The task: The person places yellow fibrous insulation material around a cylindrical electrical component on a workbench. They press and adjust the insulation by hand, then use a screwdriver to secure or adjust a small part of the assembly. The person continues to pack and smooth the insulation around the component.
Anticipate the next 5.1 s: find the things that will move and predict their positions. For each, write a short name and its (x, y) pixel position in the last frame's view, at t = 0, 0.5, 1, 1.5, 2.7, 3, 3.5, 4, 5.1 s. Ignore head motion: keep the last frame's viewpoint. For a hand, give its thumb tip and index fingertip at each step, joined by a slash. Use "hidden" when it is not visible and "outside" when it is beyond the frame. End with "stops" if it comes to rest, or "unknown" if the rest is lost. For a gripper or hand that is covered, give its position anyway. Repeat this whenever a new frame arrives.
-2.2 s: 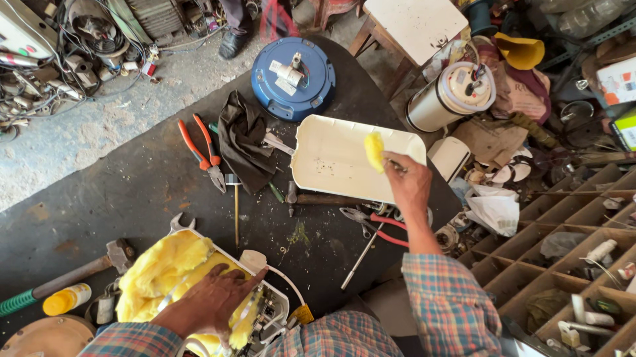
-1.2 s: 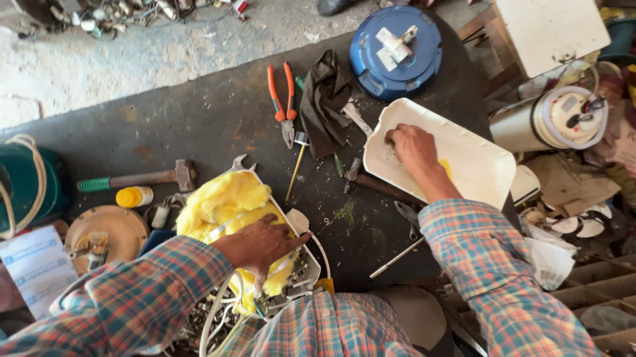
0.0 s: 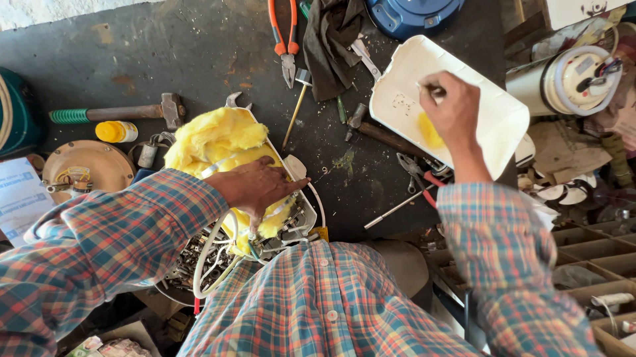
small metal screw: (419, 86) (380, 152) (305, 188) hidden hidden hidden hidden hidden hidden
left hand: (247, 235)/(306, 179) (249, 235)/(307, 178) (248, 232)/(307, 176) (254, 232)/(311, 167) (256, 228)/(311, 160) (259, 226)/(313, 158) (260, 224)/(314, 155) stops
right hand: (420, 84)/(420, 80) (387, 153)/(383, 147) (310, 195)/(308, 188) (307, 201)/(303, 192) (312, 193)/(309, 187) (310, 193)/(309, 185) (313, 179)/(308, 177) (314, 176)/(312, 176) (310, 180)/(306, 176)

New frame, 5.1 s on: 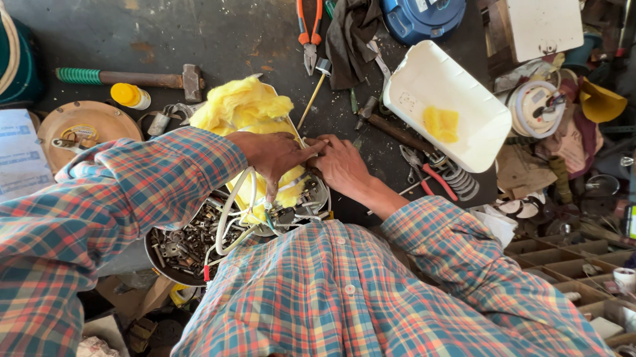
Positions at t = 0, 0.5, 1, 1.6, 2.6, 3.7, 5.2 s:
white plastic cover: (447, 106) (447, 106) (447, 106) (447, 106) (447, 106) (447, 106) (418, 107)
left hand: (265, 203)/(321, 139) (265, 202)/(320, 133) (262, 196)/(320, 133) (262, 194)/(316, 130) (265, 205)/(316, 140) (263, 211)/(313, 149) (263, 208)/(312, 151)
right hand: (315, 168)/(310, 164) (316, 160)/(315, 159) (313, 161)/(307, 154) (311, 153)/(308, 155) (311, 161)/(312, 164) (393, 143)/(389, 138) (430, 135)/(412, 148)

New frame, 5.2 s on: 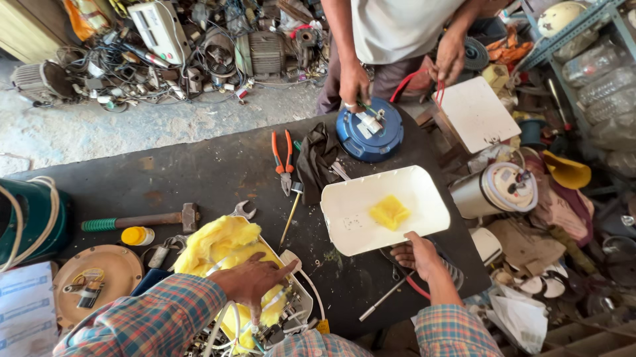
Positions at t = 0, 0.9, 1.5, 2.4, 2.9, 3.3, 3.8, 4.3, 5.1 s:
white plastic cover: (385, 209) (380, 207) (380, 207) (380, 207) (380, 207) (380, 207) (380, 207) (380, 207) (449, 241)
green-handled screwdriver: (297, 146) (295, 144) (343, 139) (321, 284) (332, 281) (351, 286) (347, 266) stops
right hand: (404, 230)/(392, 244) (289, 145)/(291, 135) (362, 120)/(359, 118) (330, 284)/(335, 266) (345, 276)/(356, 262) (363, 290)/(371, 288) (379, 272)/(379, 265) (393, 220)/(384, 223) (472, 255)/(473, 258)

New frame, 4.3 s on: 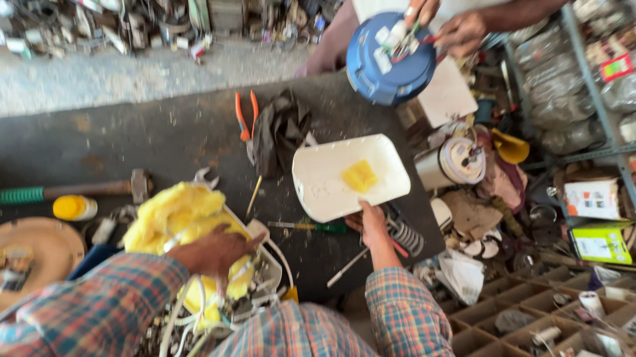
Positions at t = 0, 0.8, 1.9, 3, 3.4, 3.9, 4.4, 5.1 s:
white plastic cover: (350, 178) (411, 211) (371, 173) stops
left hand: (218, 298)/(265, 232) (219, 300)/(265, 234) (221, 289)/(268, 223) (224, 290)/(268, 218) (222, 291)/(267, 222) (220, 291)/(266, 220) (224, 285)/(268, 217) (232, 281)/(279, 213)
right hand: (360, 191)/(351, 194) (430, 224)/(430, 226) (267, 251)/(263, 241) (267, 250)/(263, 242) (266, 250)/(262, 244) (260, 250)/(260, 244) (261, 246)/(259, 241) (268, 242)/(263, 233)

